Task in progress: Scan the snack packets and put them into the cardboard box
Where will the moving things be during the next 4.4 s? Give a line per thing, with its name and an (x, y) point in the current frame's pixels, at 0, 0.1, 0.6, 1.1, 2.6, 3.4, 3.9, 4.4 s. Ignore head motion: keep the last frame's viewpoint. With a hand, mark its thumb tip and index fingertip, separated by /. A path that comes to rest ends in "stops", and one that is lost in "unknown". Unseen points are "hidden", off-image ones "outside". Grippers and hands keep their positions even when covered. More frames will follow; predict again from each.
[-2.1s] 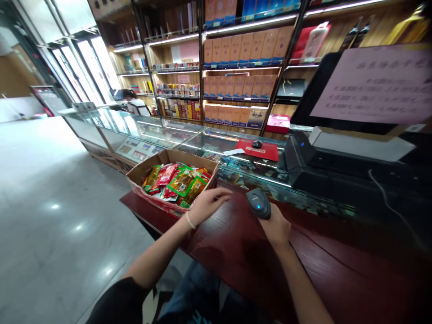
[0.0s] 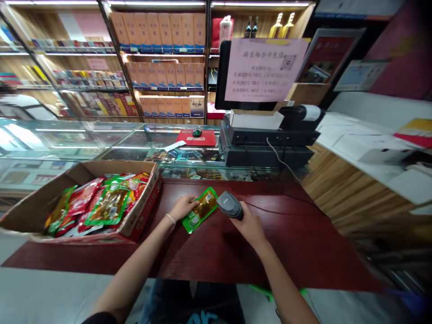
gray handheld barcode scanner: (230, 206) (241, 207) (265, 214) (259, 212) (182, 196) (213, 216) (256, 217) (250, 214)
green snack packet: (200, 210) (208, 209) (226, 199) (235, 185) stops
green snack packet: (109, 203) (109, 203) (109, 203) (109, 203) (116, 191) (185, 184) (228, 197) (231, 190)
left hand: (200, 203)/(200, 204) (207, 202)/(208, 202) (226, 207)/(232, 200) (230, 193)/(234, 188) (102, 204)/(101, 198) (180, 195)/(179, 191) (220, 197)/(220, 194) (215, 182)/(218, 178)
right hand: (232, 216)/(234, 208) (243, 217)/(245, 210) (267, 222)/(270, 215) (259, 220)/(263, 213) (182, 205)/(185, 195) (217, 225)/(217, 214) (258, 226)/(261, 218) (252, 223)/(254, 214)

